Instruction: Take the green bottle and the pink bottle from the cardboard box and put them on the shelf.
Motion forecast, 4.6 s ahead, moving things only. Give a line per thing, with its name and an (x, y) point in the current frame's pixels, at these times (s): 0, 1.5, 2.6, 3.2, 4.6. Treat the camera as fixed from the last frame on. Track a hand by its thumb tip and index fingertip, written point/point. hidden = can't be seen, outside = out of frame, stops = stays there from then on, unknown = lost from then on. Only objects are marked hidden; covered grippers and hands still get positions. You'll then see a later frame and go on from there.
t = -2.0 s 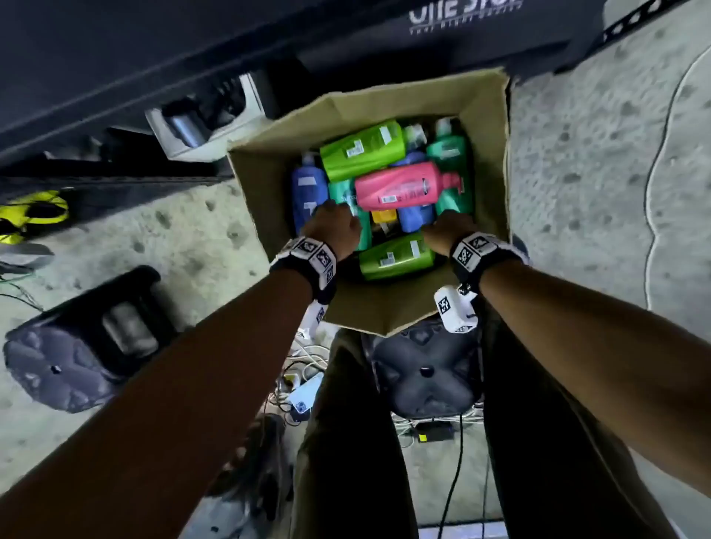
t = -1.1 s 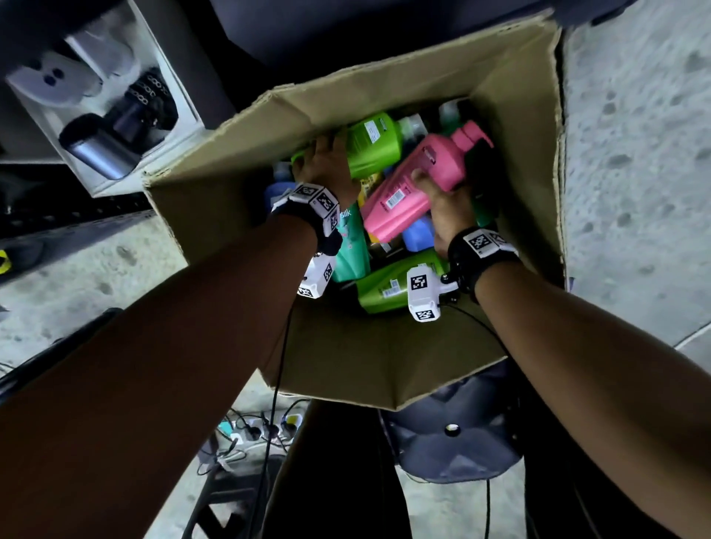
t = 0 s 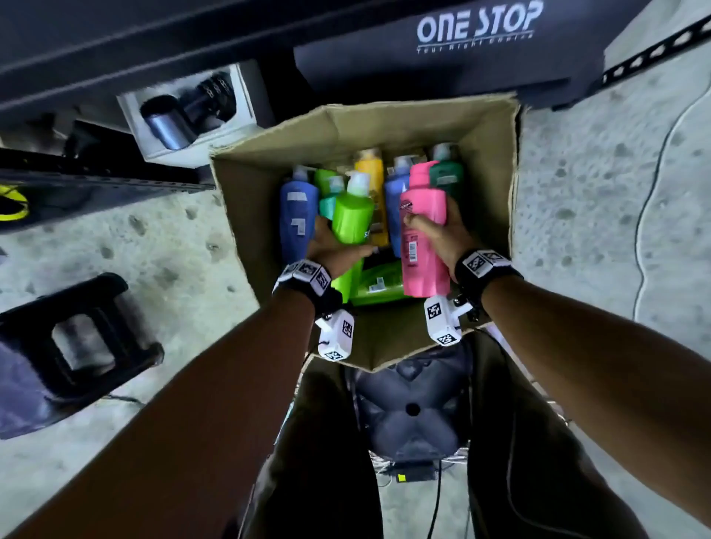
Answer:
lime green pump bottle: (350, 236) outside hidden hidden hidden
pink pump bottle: (423, 237) outside hidden hidden hidden
left hand: (367, 248)/(336, 228) outside/(140, 471) unknown
right hand: (406, 220)/(419, 201) outside/(538, 407) unknown

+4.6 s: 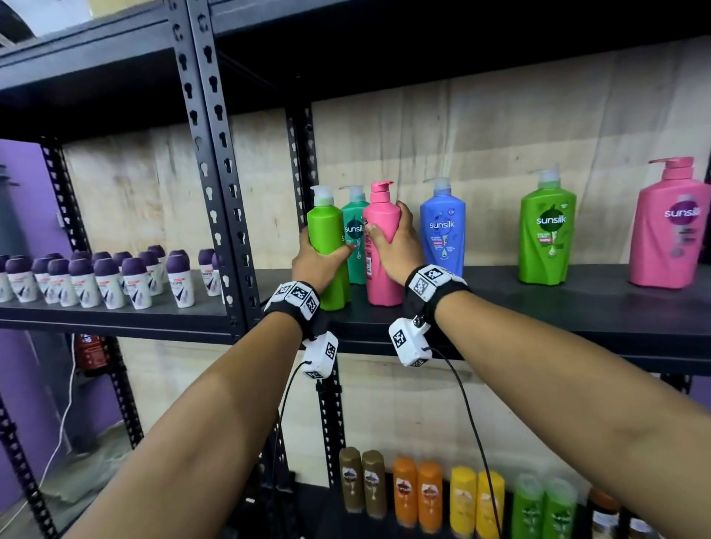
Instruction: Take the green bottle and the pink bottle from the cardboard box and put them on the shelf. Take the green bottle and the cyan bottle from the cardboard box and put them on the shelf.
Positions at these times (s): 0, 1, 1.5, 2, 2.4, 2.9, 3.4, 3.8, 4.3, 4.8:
left hand: (349, 243)/(316, 227) (340, 295)/(317, 275) (389, 384)/(385, 389) outside outside outside outside outside outside outside
right hand: (370, 224)/(400, 204) (386, 269)/(390, 249) (426, 390)/(431, 401) outside outside outside outside outside outside outside

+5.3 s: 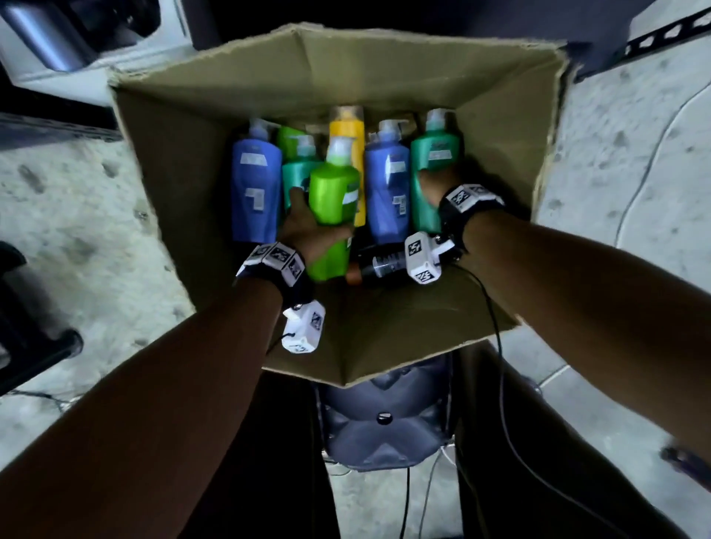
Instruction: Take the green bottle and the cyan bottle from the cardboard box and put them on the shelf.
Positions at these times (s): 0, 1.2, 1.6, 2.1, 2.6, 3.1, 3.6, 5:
lime green pump bottle: (332, 217) (302, 226) (307, 274) (287, 462) outside hidden hidden hidden
cyan pump bottle: (434, 174) (417, 201) (417, 252) (460, 378) outside hidden hidden hidden
left hand: (353, 228)/(315, 194) (327, 224)/(267, 195) (339, 276)/(295, 232) (338, 473)/(254, 405) outside unknown
right hand: (422, 165)/(437, 165) (393, 202)/(406, 197) (392, 263)/(424, 220) (426, 453)/(463, 354) outside unknown

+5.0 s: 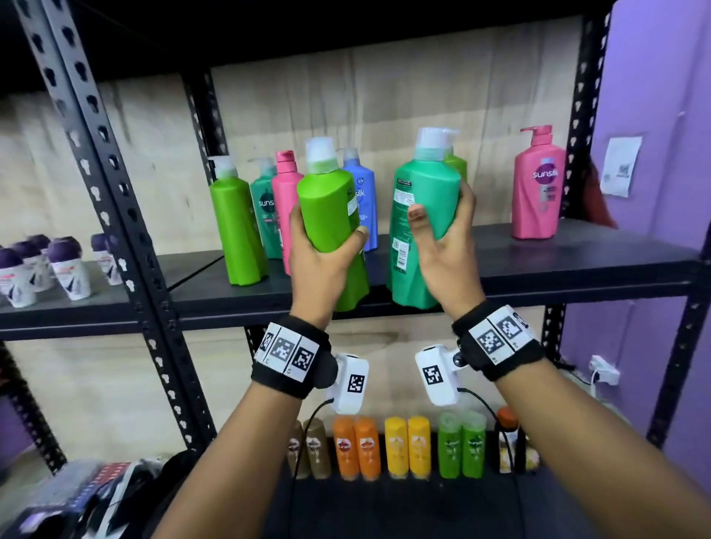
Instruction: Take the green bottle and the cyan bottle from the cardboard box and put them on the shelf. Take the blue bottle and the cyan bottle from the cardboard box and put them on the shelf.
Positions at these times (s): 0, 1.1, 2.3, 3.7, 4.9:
lime green pump bottle: (332, 233) (339, 219) (344, 215) hidden hidden
cyan pump bottle: (422, 228) (388, 214) (386, 208) hidden hidden
left hand: (364, 230)/(323, 199) (367, 212)/(336, 197) (353, 257)/(335, 237) outside outside
right hand: (415, 204)/(449, 180) (381, 187)/(406, 169) (384, 233)/(388, 215) outside outside

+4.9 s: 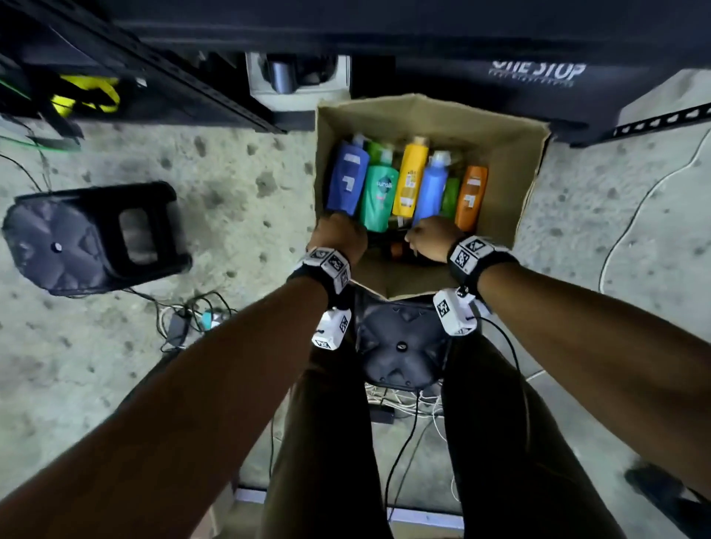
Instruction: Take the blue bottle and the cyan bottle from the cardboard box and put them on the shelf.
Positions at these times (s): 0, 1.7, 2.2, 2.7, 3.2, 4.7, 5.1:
blue pump bottle: (347, 178) hidden (355, 181) (373, 201) (374, 234) (483, 335) hidden
cyan pump bottle: (379, 196) (378, 199) (385, 200) (422, 210) (447, 244) outside hidden
right hand: (409, 233)/(414, 249) (375, 188)/(399, 172) (380, 187)/(401, 179) (411, 192)/(419, 185) (432, 222)/(446, 211) outside unknown

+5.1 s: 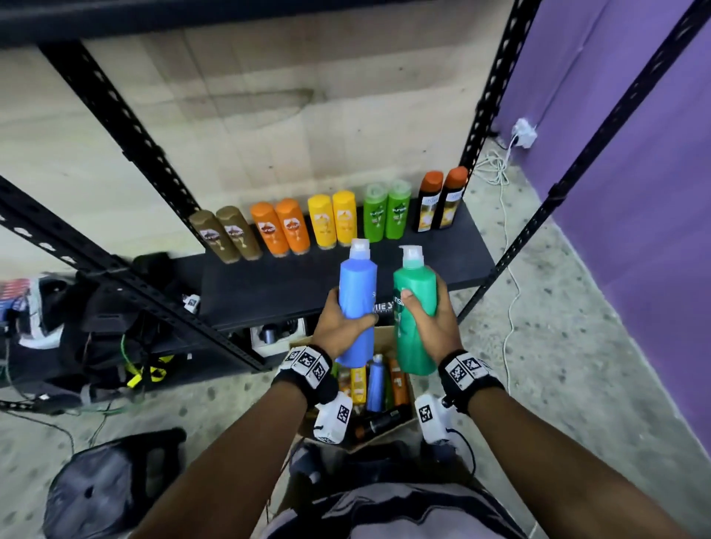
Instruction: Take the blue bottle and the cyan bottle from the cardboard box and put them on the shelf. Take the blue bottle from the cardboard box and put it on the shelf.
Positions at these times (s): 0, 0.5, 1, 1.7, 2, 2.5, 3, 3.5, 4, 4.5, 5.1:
blue pump bottle: (357, 309) (383, 188) outside outside outside outside outside outside outside outside hidden
cyan pump bottle: (416, 316) (450, 203) outside outside outside outside outside outside outside outside hidden
left hand: (374, 318)/(351, 295) (405, 205)/(381, 163) outside outside outside outside outside outside (397, 85)/(396, 95) (345, 271)/(330, 272) (331, 366)/(324, 365)
right hand: (404, 292)/(422, 268) (444, 171)/(473, 140) outside unknown

